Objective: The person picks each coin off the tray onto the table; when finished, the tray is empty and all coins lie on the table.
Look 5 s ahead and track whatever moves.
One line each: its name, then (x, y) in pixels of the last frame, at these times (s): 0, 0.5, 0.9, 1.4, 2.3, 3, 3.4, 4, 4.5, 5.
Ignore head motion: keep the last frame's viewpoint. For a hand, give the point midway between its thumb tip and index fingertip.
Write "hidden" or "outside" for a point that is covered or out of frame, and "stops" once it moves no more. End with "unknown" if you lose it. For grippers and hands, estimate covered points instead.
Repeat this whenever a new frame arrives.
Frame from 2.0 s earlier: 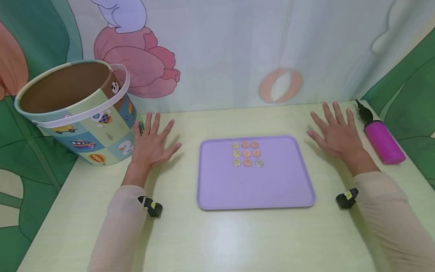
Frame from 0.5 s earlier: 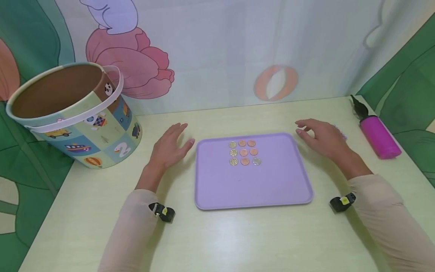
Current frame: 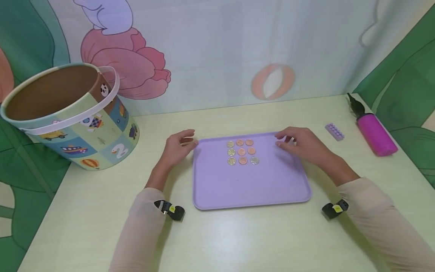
silver coin: (255, 160) (255, 160) (255, 160) (255, 160) (254, 161) (253, 161) (254, 160) (256, 160) (267, 147) (287, 132)
right hand: (272, 140) (258, 154) (254, 158) (251, 159) (251, 160) (251, 159) (249, 160) (252, 160) (262, 148) (281, 133)

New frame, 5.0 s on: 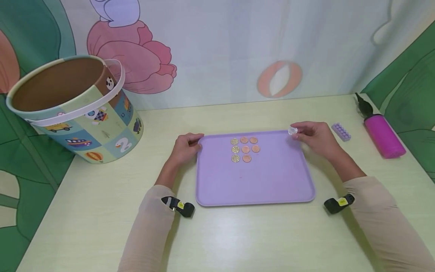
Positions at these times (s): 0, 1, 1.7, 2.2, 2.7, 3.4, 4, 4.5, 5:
silver coin: (292, 131) (306, 135) stops
right hand: (286, 132) (298, 135) (297, 135) (297, 135) (298, 135) (285, 136) (267, 143) (261, 145) (253, 149)

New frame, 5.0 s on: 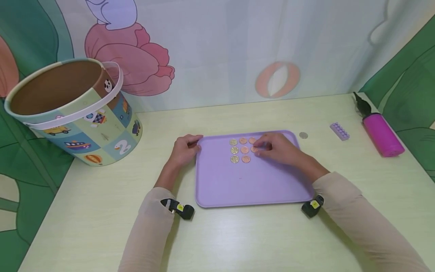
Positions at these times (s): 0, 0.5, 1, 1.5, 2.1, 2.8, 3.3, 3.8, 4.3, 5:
copper coin: (254, 150) (254, 149) (255, 149) (256, 149) (256, 149) (257, 150) (263, 145) (288, 132) (315, 132) (314, 135)
right hand: (252, 149) (252, 148) (252, 149) (252, 150) (252, 150) (253, 150) (259, 145) (283, 134) (306, 130) (306, 132)

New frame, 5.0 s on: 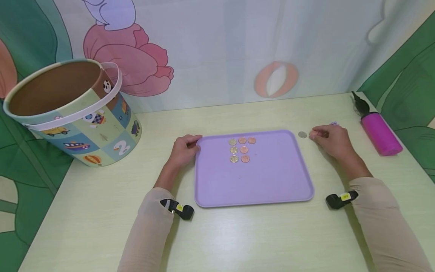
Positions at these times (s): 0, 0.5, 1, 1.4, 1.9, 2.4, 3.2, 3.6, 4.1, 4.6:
right hand: (304, 132) (304, 132) (304, 131) (304, 131) (304, 132) (307, 130) (294, 128) (277, 128) (259, 135) (252, 139)

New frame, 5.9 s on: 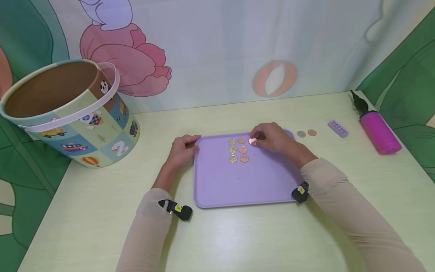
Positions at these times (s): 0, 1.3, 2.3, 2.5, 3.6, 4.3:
copper coin: (252, 141) (255, 141) (308, 121) (316, 122) (320, 131) (320, 130)
right hand: (249, 141) (251, 142) (299, 120) (306, 121) (311, 128) (312, 128)

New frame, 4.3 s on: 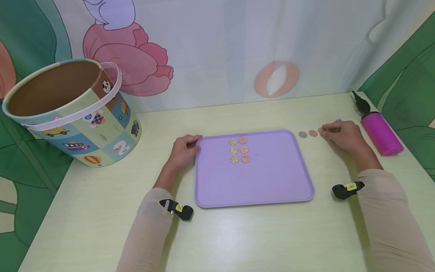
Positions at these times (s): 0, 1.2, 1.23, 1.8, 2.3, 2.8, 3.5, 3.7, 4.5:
right hand: (314, 129) (285, 128) (283, 129) (257, 147) (246, 155) (244, 157) stops

